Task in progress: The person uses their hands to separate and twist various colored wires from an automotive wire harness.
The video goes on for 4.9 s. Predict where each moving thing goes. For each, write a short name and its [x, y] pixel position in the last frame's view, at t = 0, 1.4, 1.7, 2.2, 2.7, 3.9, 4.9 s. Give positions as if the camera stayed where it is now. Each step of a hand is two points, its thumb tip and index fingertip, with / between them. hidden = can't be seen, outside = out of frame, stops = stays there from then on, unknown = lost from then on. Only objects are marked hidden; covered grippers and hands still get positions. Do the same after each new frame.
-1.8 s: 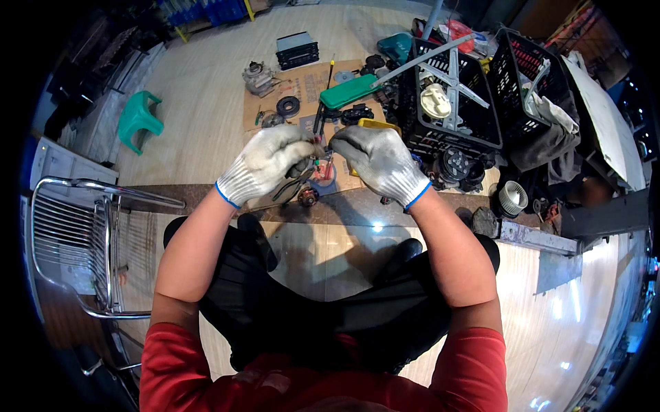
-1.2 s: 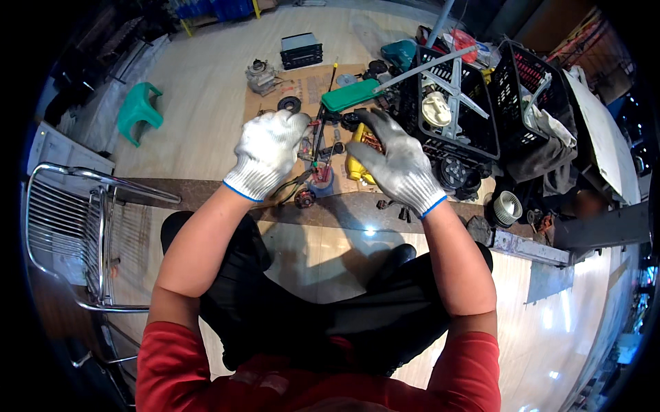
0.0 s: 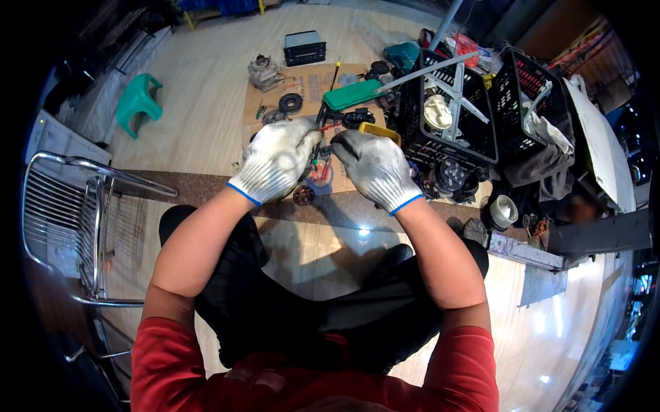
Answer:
reddish copper wire bundle: [326, 129] [329, 136] [325, 129] [320, 117] hidden [327, 146] [346, 110]
left hand: [316, 133]/[312, 134] [305, 144]/[309, 136] [319, 167]/[324, 159] [307, 125]/[304, 122] [317, 169]/[320, 159] [317, 150]/[316, 142] [240, 102]/[246, 84]
right hand: [338, 151]/[344, 146] [333, 158]/[344, 158] [360, 132]/[361, 127] [330, 163]/[330, 157] [354, 139]/[358, 134] [334, 157]/[343, 140] [365, 134]/[365, 125]

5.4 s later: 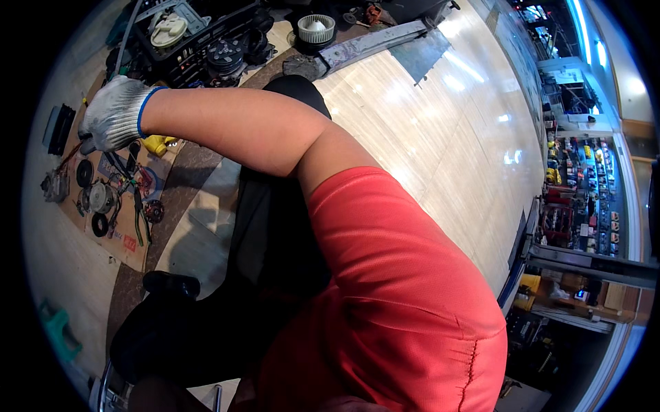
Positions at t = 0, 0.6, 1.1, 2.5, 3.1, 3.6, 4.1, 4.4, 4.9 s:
reddish copper wire bundle: [70, 156] [86, 185] [78, 187] [66, 182] [78, 179] [79, 187] [73, 192] [78, 189] [65, 176]
left hand: [47, 257]/[36, 237] [67, 225]/[65, 226] [83, 206]/[89, 207] [70, 205]/[72, 204] [84, 198]/[81, 204] [82, 206]/[86, 210] [76, 209]/[90, 198] [85, 205]/[87, 216] [79, 203]/[94, 201]
right hand: [96, 144]/[92, 136] [98, 172]/[103, 150] [84, 174]/[64, 139] [102, 197]/[78, 186] [79, 183]/[80, 181] [72, 187]/[79, 186] [74, 189]/[73, 190] [74, 181]/[82, 183] [78, 190]/[71, 189]

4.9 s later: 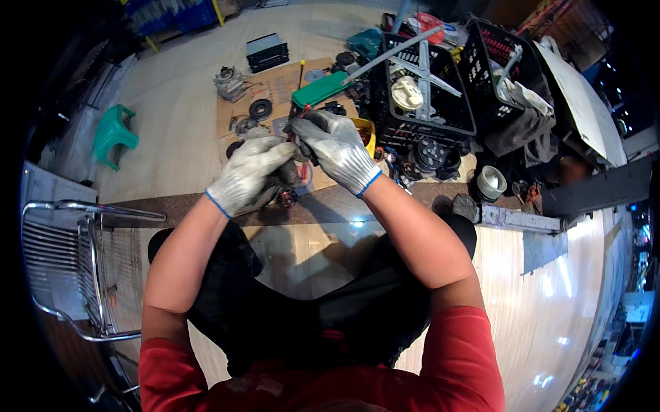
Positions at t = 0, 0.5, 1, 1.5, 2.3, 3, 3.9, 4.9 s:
reddish copper wire bundle: [299, 116] [296, 127] [285, 139] [301, 110] [306, 108] [301, 113] [304, 156] [293, 156]
left hand: [291, 147]/[298, 159] [279, 136]/[266, 134] [279, 139]/[274, 144] [276, 131]/[273, 124] [286, 135]/[286, 136] [281, 135]/[279, 134] [276, 163]/[273, 156] [271, 158]/[264, 154]
right hand: [300, 139]/[292, 129] [314, 137]/[320, 136] [303, 142]/[305, 137] [295, 132]/[296, 135] [296, 126]/[297, 126] [293, 134]/[294, 129] [309, 144]/[315, 127] [303, 149]/[301, 138]

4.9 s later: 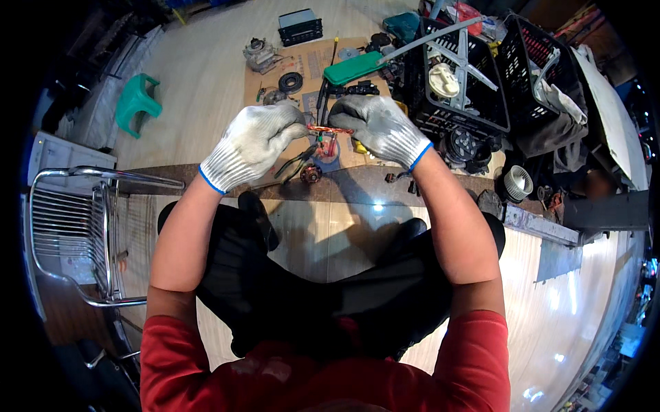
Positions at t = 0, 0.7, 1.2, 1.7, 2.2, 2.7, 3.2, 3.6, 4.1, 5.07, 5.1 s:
reddish copper wire bundle: [327, 129] [311, 111] [311, 96] [309, 133] [305, 112] [310, 104] [314, 149] [300, 113] [292, 92] [307, 116] [307, 117]
left hand: [303, 129]/[296, 125] [287, 126]/[283, 121] [289, 100]/[280, 102] [294, 136]/[290, 134] [295, 119]/[282, 121] [284, 106]/[277, 110] [291, 146]/[282, 144] [280, 117]/[268, 119] [264, 95]/[259, 100] [283, 121]/[277, 112] [285, 122]/[279, 112]
right hand: [338, 123]/[337, 112] [325, 124]/[337, 119] [324, 127]/[322, 126] [332, 124]/[333, 114] [327, 131]/[334, 126] [319, 127]/[311, 122] [324, 124]/[330, 116] [318, 123]/[330, 117] [308, 131]/[320, 128] [329, 131]/[334, 113] [330, 132]/[336, 116]

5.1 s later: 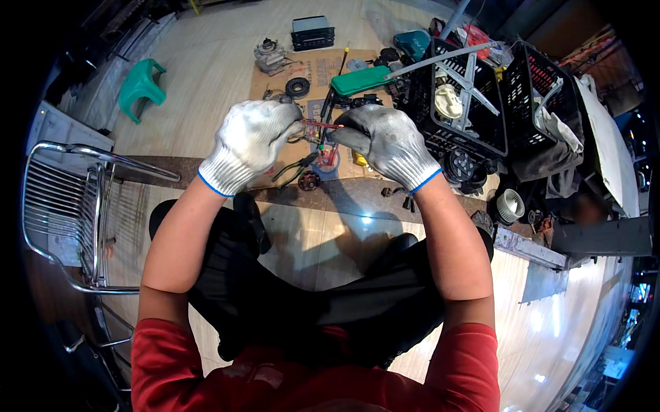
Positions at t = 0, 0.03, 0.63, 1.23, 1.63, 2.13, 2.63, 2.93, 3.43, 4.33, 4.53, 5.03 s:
reddish copper wire bundle: [321, 124] [320, 125] [320, 122] [318, 123] [318, 121] [325, 108] [334, 134] [327, 146] [322, 110] [322, 143] [320, 139] [312, 104]
left hand: [297, 125]/[291, 115] [299, 127]/[294, 116] [292, 122]/[292, 111] [295, 120]/[294, 117] [297, 121]/[296, 119] [300, 115]/[297, 110] [301, 130]/[303, 133] [304, 143]/[297, 136] [296, 116]/[285, 116] [297, 136]/[288, 135] [296, 139]/[286, 134] [290, 110]/[281, 109]
right hand: [340, 140]/[346, 123] [342, 142]/[348, 126] [377, 100]/[362, 109] [341, 121]/[340, 143] [339, 135]/[335, 123] [326, 130]/[317, 130] [331, 134]/[326, 125] [340, 132]/[348, 125] [325, 137]/[336, 139] [339, 133]/[335, 119] [342, 128]/[345, 126] [318, 137]/[324, 133]

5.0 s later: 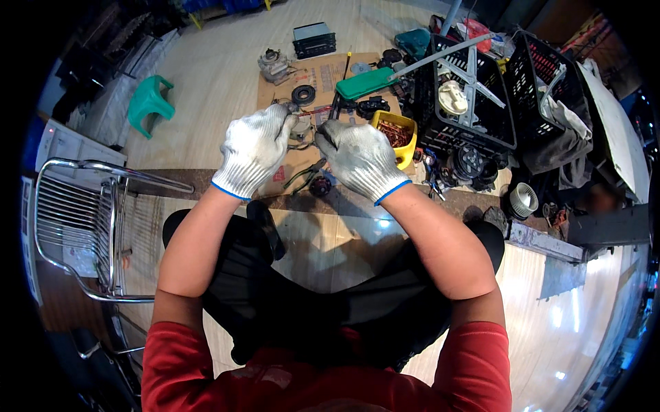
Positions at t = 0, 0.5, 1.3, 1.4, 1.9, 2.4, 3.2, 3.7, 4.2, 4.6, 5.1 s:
reddish copper wire bundle: [312, 110] [311, 108] [322, 148] [320, 145] [308, 115] [292, 99] [322, 113] [317, 116] [317, 109] [327, 139] [319, 126]
left hand: [291, 117]/[283, 117] [288, 113]/[281, 115] [295, 142]/[289, 140] [295, 141]/[288, 138] [289, 118]/[277, 121] [267, 106]/[263, 100] [293, 122]/[290, 120] [303, 129]/[294, 121] [298, 116]/[299, 124] [306, 141]/[301, 139] [303, 132]/[294, 128]
right hand: [321, 141]/[327, 137] [317, 149]/[317, 143] [339, 133]/[342, 128] [341, 132]/[344, 129] [319, 146]/[329, 147] [380, 129]/[393, 113] [325, 123]/[318, 127] [319, 130]/[317, 126] [319, 133]/[316, 124] [338, 128]/[337, 121] [330, 131]/[342, 128]

